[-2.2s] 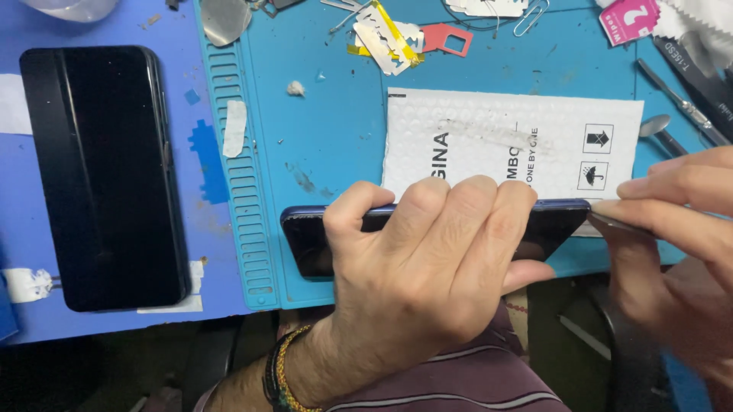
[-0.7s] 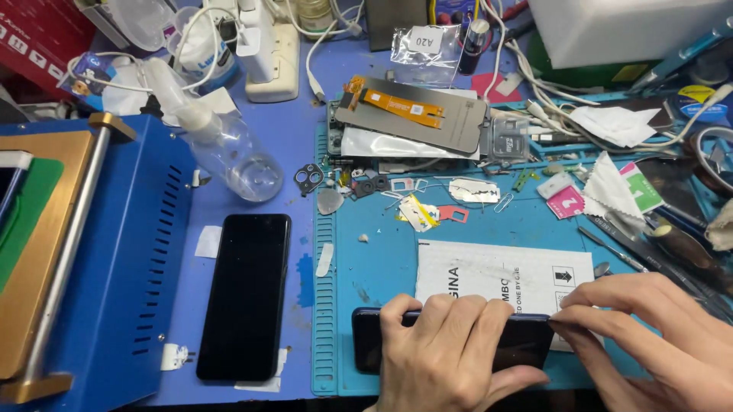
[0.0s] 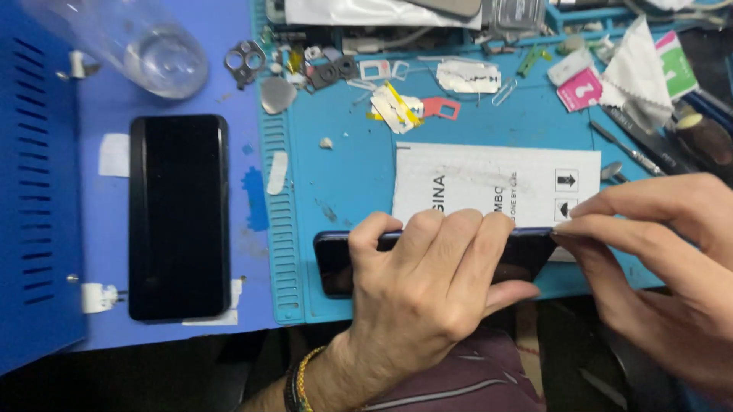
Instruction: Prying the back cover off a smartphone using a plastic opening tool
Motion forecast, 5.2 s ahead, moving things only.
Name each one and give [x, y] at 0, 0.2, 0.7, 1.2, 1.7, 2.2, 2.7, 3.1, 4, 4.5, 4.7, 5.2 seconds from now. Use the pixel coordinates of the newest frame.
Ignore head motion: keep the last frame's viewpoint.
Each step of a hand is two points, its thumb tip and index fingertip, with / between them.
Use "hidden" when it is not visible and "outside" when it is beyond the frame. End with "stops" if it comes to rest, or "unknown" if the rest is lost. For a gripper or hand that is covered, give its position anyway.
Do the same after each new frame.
blue-edged smartphone: [435, 261] [427, 254] [418, 245] [417, 242] [419, 239] [422, 238] [425, 237] [425, 236] [429, 236] [431, 242] stops
flat dark gray opening tool: [566, 235] [568, 239] [591, 238] [587, 242] [598, 240] [603, 238] [602, 241] [569, 241] [630, 241] [568, 240] [555, 244] [568, 239]
left hand: [550, 282]/[496, 224] [538, 266]/[487, 219] [498, 260]/[484, 214] [490, 247]/[486, 211] [489, 250]/[484, 209] [495, 250]/[484, 208] [500, 249]/[488, 207] [497, 246]/[490, 203] [501, 252]/[491, 209] [518, 258]/[495, 208] [511, 257]/[489, 208] [517, 188]/[516, 172]
right hand: [569, 226]/[561, 222] [569, 238]/[560, 222] [590, 232]/[584, 224] [584, 241]/[579, 228] [599, 226]/[590, 232] [599, 224]/[598, 233] [601, 229]/[601, 232] [570, 226]/[567, 227] [623, 225]/[622, 232] [571, 229]/[562, 222] [566, 226]/[551, 223] [550, 218]/[542, 217]

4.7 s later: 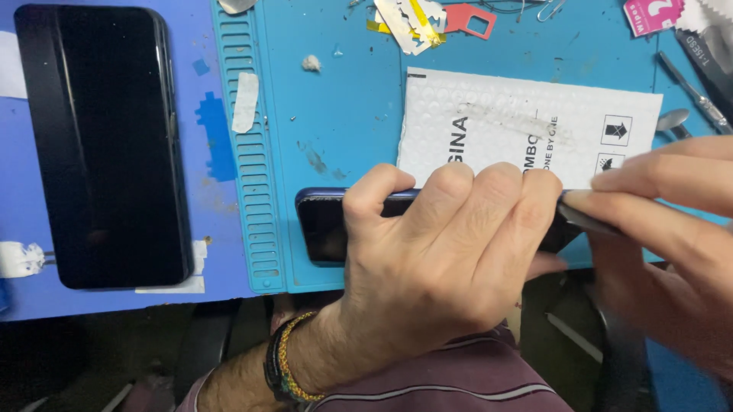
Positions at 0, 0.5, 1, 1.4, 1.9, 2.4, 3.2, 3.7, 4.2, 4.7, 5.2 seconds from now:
blue-edged smartphone: [451, 224] [447, 221] [454, 219] [451, 221] [447, 225] [450, 225] [480, 221] [476, 230] [457, 231] stops
flat dark gray opening tool: [590, 222] [608, 216] [627, 209] [625, 211] [622, 212] [609, 220] [652, 237] [614, 237] [566, 236] [565, 235] [579, 232]
left hand: [587, 260]/[533, 180] [572, 154]/[592, 133] [575, 153]/[591, 134] [589, 165]/[593, 143] [563, 182]/[581, 136] [563, 183]/[576, 137] [558, 245]/[511, 145] [501, 247]/[427, 189] [489, 251]/[420, 190] stops
right hand: [605, 200]/[590, 196] [590, 191]/[584, 190] [618, 188]/[602, 194] [615, 195]/[588, 204] [632, 179]/[612, 192] [605, 190]/[592, 190] [598, 214]/[591, 186] [634, 257]/[612, 213] [604, 250]/[577, 215] [597, 259]/[573, 211] [609, 252]/[582, 211]

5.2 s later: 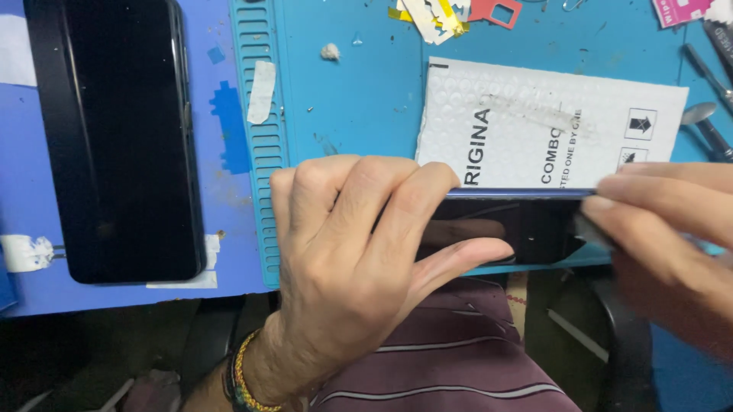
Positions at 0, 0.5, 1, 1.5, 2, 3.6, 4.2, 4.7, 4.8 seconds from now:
flat dark gray opening tool: [598, 230] [625, 232] [644, 239] [627, 241] [670, 260] outside [626, 168] stops
left hand: [513, 247]/[440, 182] [520, 248]/[443, 186] [519, 252]/[449, 190] [521, 255]/[447, 195] [524, 254]/[450, 198] [511, 259]/[449, 201] [518, 263]/[447, 206] [516, 262]/[446, 198] [512, 263]/[445, 198]
right hand: [628, 250]/[602, 209] [632, 236]/[609, 206] [635, 235]/[622, 210] [645, 252]/[644, 212] [667, 271]/[669, 225] [709, 164]/[695, 149] [656, 220]/[627, 193] [612, 219]/[588, 183] [623, 213]/[606, 194]

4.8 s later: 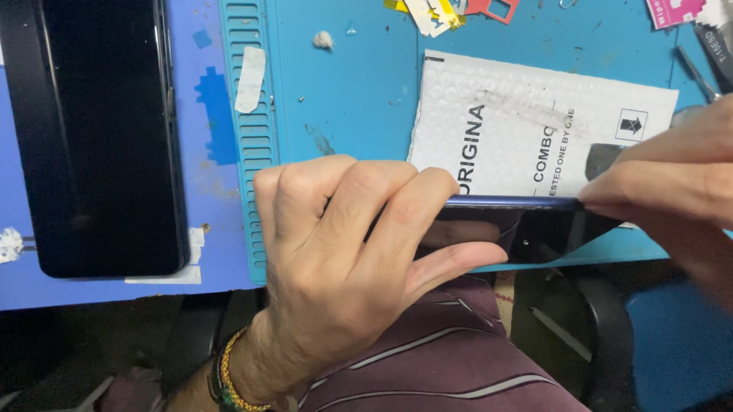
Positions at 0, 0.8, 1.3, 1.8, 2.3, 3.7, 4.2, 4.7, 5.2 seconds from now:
blue-edged smartphone: [472, 229] [472, 229] [469, 226] [471, 227] [468, 226] [467, 228] [467, 231] [456, 232] [452, 229]
right hand: [611, 211]/[595, 191] [598, 212]/[578, 189] [630, 232]/[605, 200] [637, 235]/[610, 198] [613, 216]/[591, 197] [616, 224]/[608, 205] [593, 216]/[584, 196] [579, 219]/[573, 190] [565, 215]/[546, 183]

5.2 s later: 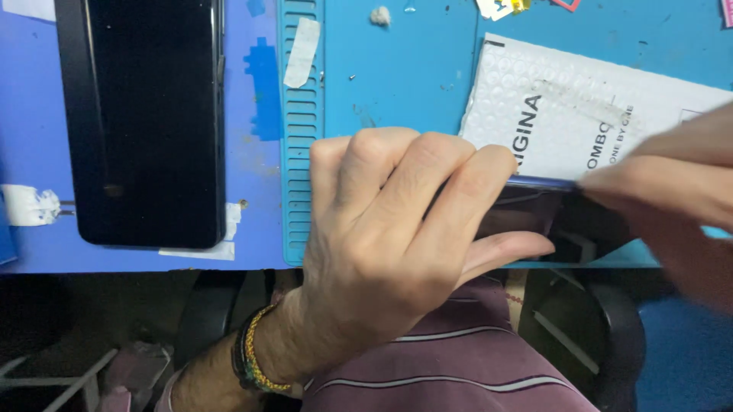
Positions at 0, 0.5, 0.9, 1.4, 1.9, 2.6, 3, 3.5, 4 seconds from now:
left hand: [571, 249]/[498, 164] [564, 249]/[500, 172] [563, 249]/[496, 168] [560, 250]/[499, 172] stops
right hand: [618, 215]/[599, 180] [665, 223]/[650, 186] [630, 232]/[624, 189] [622, 212]/[618, 196] [629, 228]/[605, 195] [632, 198]/[594, 180] [629, 203]/[592, 189] [634, 207]/[605, 190] [638, 196]/[608, 192]

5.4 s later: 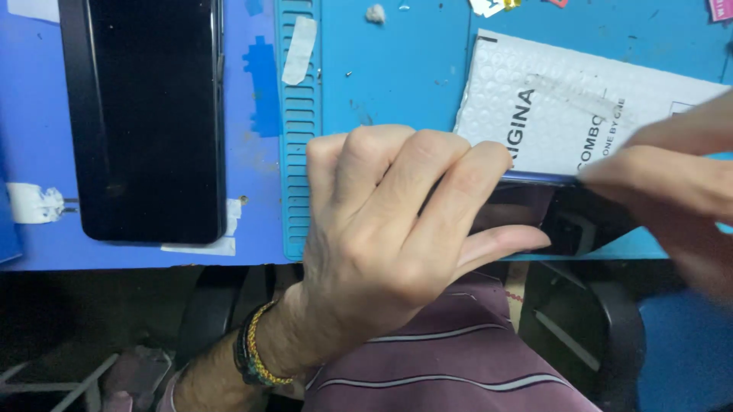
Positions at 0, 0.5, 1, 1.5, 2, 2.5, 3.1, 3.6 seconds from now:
left hand: [562, 238]/[490, 161] [569, 238]/[494, 162] [556, 247]/[486, 167] [562, 240]/[492, 163] [560, 239]/[491, 162] [554, 243]/[486, 167] [560, 244]/[486, 170] [542, 254]/[486, 172]
right hand: [647, 207]/[613, 180] [597, 187]/[579, 196] [646, 209]/[632, 173] [633, 208]/[615, 180] [620, 212]/[593, 176] [631, 197]/[631, 168] [602, 200]/[596, 185] [636, 206]/[622, 173]

